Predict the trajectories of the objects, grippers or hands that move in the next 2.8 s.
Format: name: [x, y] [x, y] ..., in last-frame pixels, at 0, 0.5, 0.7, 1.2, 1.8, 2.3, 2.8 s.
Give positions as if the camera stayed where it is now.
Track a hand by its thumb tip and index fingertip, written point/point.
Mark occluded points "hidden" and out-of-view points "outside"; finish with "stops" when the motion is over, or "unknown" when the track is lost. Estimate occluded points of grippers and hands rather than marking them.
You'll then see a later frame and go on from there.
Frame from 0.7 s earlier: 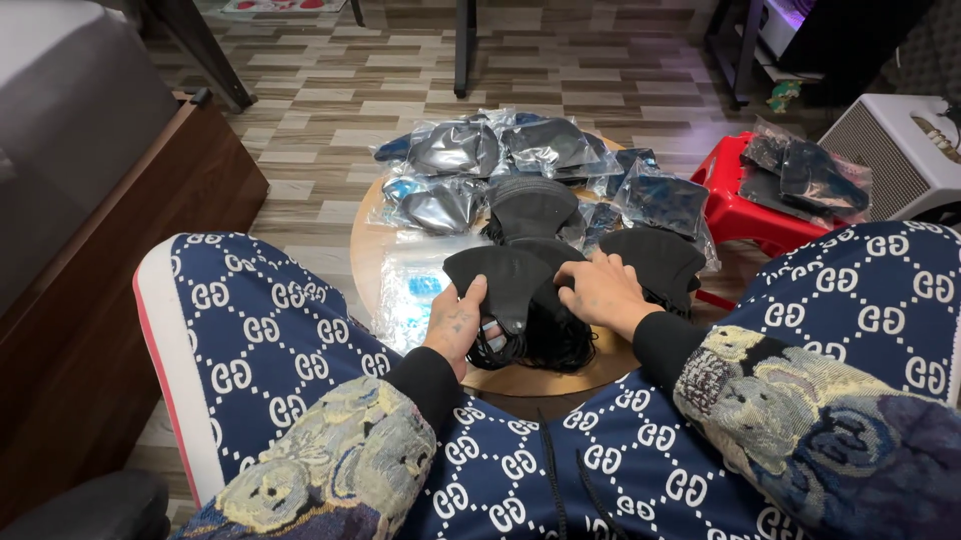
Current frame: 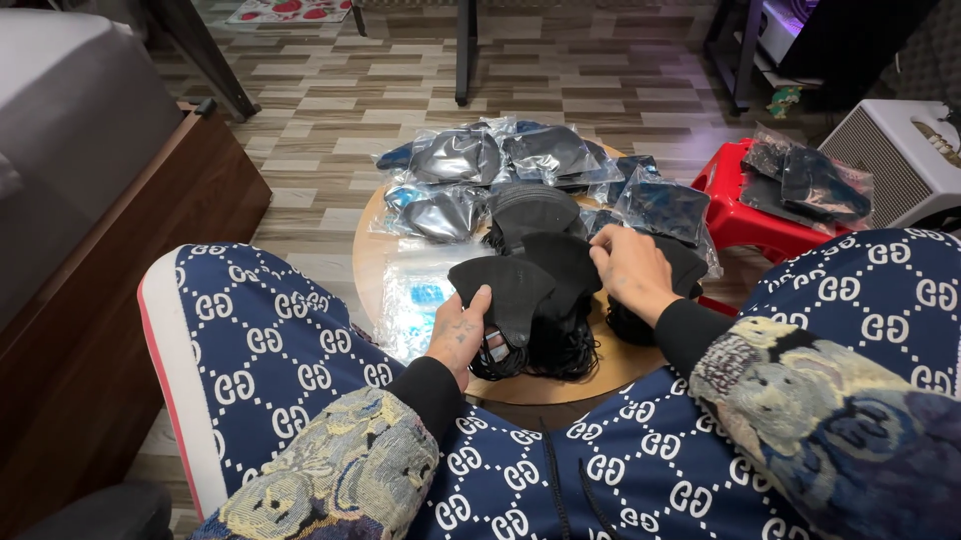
stack of black face masks: [503, 297] [490, 291] [498, 287] [527, 302] stops
single black face mask: [562, 272] [578, 287] [536, 312] [539, 300] hidden hidden hidden
left hand: [486, 286]/[466, 296] [480, 274]/[465, 282] [496, 276]/[484, 280] [528, 281]/[525, 291] [519, 270]/[533, 291] [487, 246]/[517, 238] [525, 291]/[538, 299]
right hand: [594, 252]/[592, 246] [606, 261]/[602, 263] [568, 285]/[559, 289] [568, 284]/[573, 283] [561, 268]/[556, 282] [564, 259]/[560, 289] [552, 268]/[554, 296]

